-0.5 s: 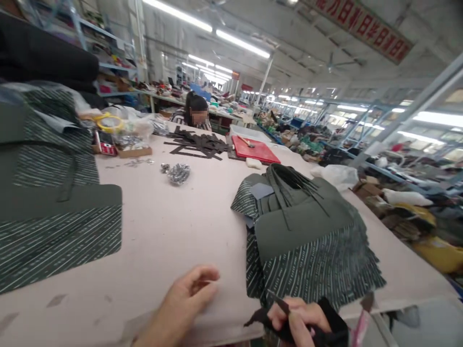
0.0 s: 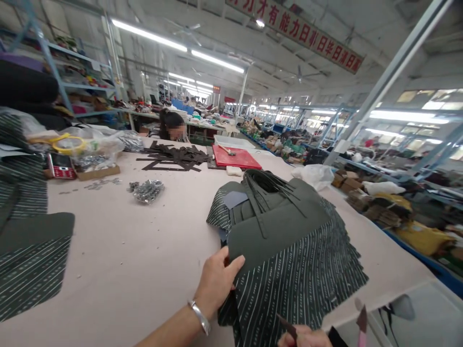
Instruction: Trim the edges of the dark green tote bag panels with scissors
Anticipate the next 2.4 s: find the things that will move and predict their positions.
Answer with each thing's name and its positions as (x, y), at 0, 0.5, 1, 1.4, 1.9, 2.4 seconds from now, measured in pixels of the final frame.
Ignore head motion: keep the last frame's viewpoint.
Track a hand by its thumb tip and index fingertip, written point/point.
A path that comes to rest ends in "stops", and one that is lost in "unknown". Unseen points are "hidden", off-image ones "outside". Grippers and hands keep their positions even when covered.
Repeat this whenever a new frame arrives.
dark green tote panel with striped lining: (289, 246) (204, 316) (85, 339) (108, 313) (115, 306) (108, 308)
left hand: (243, 257)/(238, 265) (130, 249)/(126, 259) outside (97, 318)/(102, 328) (88, 326)/(102, 335) (91, 327)/(98, 338)

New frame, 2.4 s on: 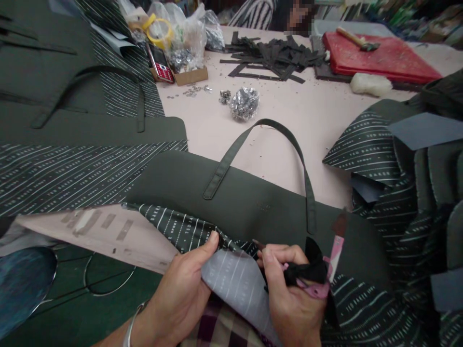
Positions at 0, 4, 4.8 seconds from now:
pink-handled scissors with black cloth: (305, 274) (328, 299) (362, 302)
dark green tote panel with striped lining: (253, 236) (83, 151) (83, 151)
dark green tote panel with striped lining: hidden (278, 258) (290, 247)
left hand: (226, 231)/(231, 240) (189, 254)/(188, 257) (261, 235)/(267, 245)
right hand: (271, 250)/(268, 271) (289, 268)/(286, 281) (315, 265)/(314, 284)

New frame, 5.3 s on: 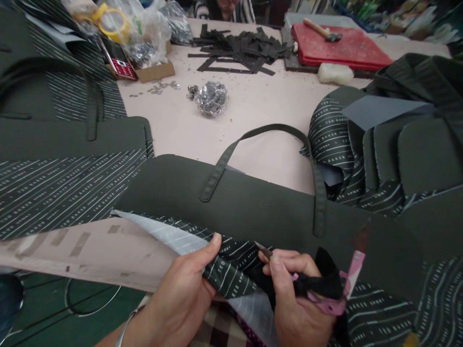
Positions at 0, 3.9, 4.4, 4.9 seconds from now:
pink-handled scissors with black cloth: (317, 285) hidden (355, 295) (271, 280)
dark green tote panel with striped lining: (257, 239) (19, 151) stops
dark green tote panel with striped lining: hidden outside (233, 237) (207, 252)
left hand: (228, 232)/(243, 241) outside/(405, 201) (103, 175)/(113, 185) (119, 282)/(115, 280)

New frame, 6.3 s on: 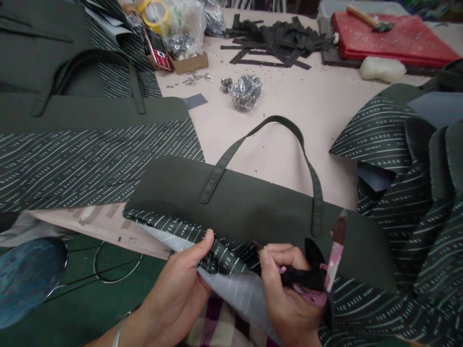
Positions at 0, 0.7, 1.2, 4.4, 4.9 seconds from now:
pink-handled scissors with black cloth: (304, 279) (318, 284) (315, 285) hidden (338, 293)
dark green tote panel with striped lining: (255, 241) (255, 240) (250, 236) (77, 126) (77, 126)
dark green tote panel with striped lining: hidden hidden hidden (314, 234) (278, 248)
left hand: (218, 231)/(226, 228) (216, 232)/(224, 231) (215, 230)/(226, 221) (197, 200)/(193, 180) (219, 240)/(221, 231)
right hand: (269, 253)/(267, 271) (276, 255)/(278, 278) (278, 260)/(278, 284) outside (297, 261)/(296, 280)

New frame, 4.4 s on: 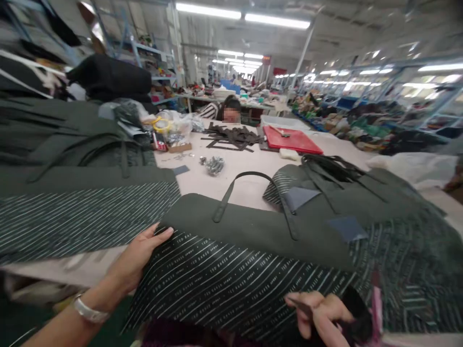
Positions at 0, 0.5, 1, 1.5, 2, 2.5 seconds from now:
pink-handled scissors with black cloth: (349, 326) (260, 283) (276, 285) (272, 281) (267, 281) (276, 289)
dark green tote panel with striped lining: (250, 251) (234, 267) (243, 270) stops
left hand: (178, 234)/(176, 223) (190, 267)/(192, 261) (208, 259)/(210, 253) (213, 258)/(217, 254) (214, 257)/(220, 260) (213, 258)/(218, 255)
right hand: (295, 295)/(297, 316) (240, 270)/(241, 287) (252, 273)/(252, 287) (250, 268)/(249, 284) (246, 268)/(245, 283) (253, 276)/(253, 291)

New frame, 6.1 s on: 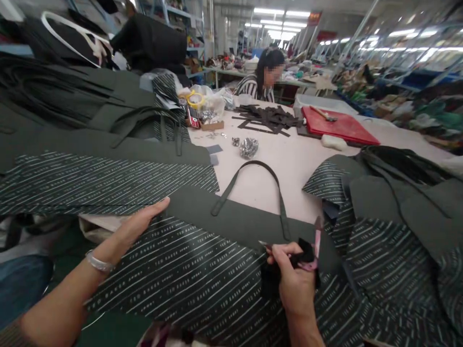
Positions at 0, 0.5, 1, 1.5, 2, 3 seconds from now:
pink-handled scissors with black cloth: (300, 258) (291, 259) (287, 262) (285, 261) (285, 263) (286, 269)
dark green tote panel with striped lining: (242, 243) (253, 241) (253, 238) (252, 234) (252, 236) (252, 239)
left hand: (173, 204)/(173, 200) (225, 235)/(225, 230) (224, 239)/(228, 236) (223, 240)/(230, 239) (225, 242)/(231, 242) (222, 244)/(227, 241)
right hand: (278, 247)/(277, 262) (267, 247)/(266, 260) (264, 249)/(264, 263) (262, 248)/(260, 263) (262, 249)/(260, 263) (263, 254)/(262, 266)

